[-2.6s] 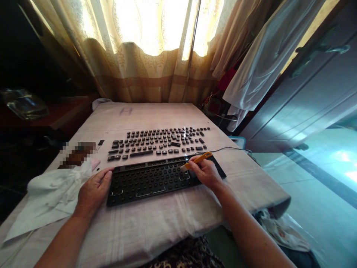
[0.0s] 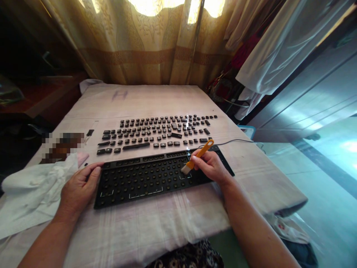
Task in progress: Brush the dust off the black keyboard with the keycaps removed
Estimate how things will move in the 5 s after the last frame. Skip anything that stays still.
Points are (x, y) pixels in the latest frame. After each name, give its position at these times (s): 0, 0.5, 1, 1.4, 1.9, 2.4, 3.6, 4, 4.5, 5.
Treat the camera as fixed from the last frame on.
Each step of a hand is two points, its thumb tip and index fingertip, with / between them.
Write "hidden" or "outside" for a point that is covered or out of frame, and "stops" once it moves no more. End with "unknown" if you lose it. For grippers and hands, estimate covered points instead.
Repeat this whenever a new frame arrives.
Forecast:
small yellow-handled brush: (197, 157) (197, 158) (212, 171) (207, 173) (205, 173) (206, 173) (205, 174) (198, 179) (194, 178) (198, 175)
left hand: (97, 167)/(102, 165) (97, 167)/(102, 165) (99, 169)/(105, 164) (101, 171)/(105, 163) stops
right hand: (190, 157)/(191, 162) (190, 157)/(191, 161) (202, 169)/(201, 172) (199, 170)/(197, 173) (197, 171)/(195, 175) (198, 171)/(196, 174) (197, 171)/(196, 174) (190, 174)/(188, 177) (185, 176)/(183, 178) (190, 174)/(187, 175)

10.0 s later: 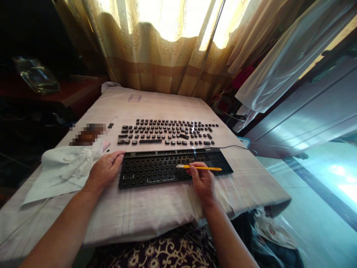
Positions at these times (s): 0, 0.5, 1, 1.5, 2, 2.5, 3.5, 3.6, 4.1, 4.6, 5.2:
small yellow-handled brush: (199, 167) (194, 171) (194, 171) (193, 172) (194, 171) (193, 172) (191, 174) stops
right hand: (191, 166)/(189, 166) (189, 170)/(185, 170) (189, 170)/(185, 170) (187, 171)/(183, 172) (188, 170)/(184, 170) (187, 171)/(183, 171) (185, 172)/(180, 171) stops

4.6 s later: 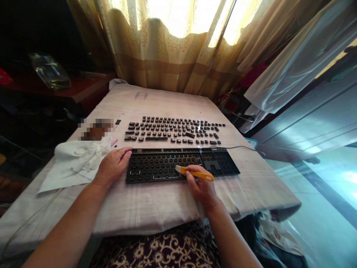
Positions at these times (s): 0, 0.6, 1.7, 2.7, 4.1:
small yellow-handled brush: (194, 173) (196, 172) (190, 167) (191, 167) (188, 164)
right hand: (188, 171)/(184, 172) (190, 170)/(186, 170) (184, 165)/(182, 171) (185, 165)/(182, 169) (182, 161)/(180, 166)

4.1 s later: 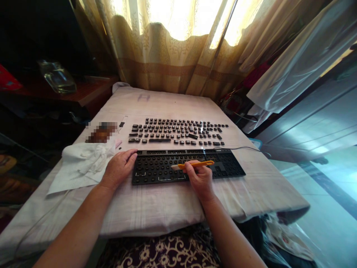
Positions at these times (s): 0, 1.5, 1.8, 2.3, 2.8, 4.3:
small yellow-handled brush: (192, 165) (189, 166) (188, 167) (189, 166) (185, 168) (184, 169)
right hand: (186, 162)/(184, 167) (182, 164)/(181, 169) (182, 164)/(181, 171) (182, 163)/(181, 169) (179, 166)/(177, 170) (178, 167)/(177, 173)

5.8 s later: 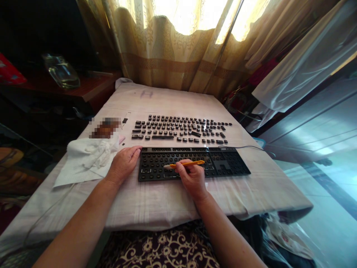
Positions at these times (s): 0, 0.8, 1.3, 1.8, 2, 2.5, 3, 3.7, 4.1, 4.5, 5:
small yellow-handled brush: (184, 165) (183, 165) (184, 165) (179, 165) (179, 166) (176, 168) (177, 166) (182, 162) (178, 162) stops
right hand: (178, 163)/(176, 167) (176, 164)/(174, 169) (178, 163)/(175, 168) (173, 164)/(171, 168) (172, 165)/(170, 169) (170, 166)/(167, 171) (171, 165)/(168, 170) (174, 160)/(172, 165) (171, 160)/(170, 164) (171, 162)/(168, 165) (172, 160)/(172, 165)

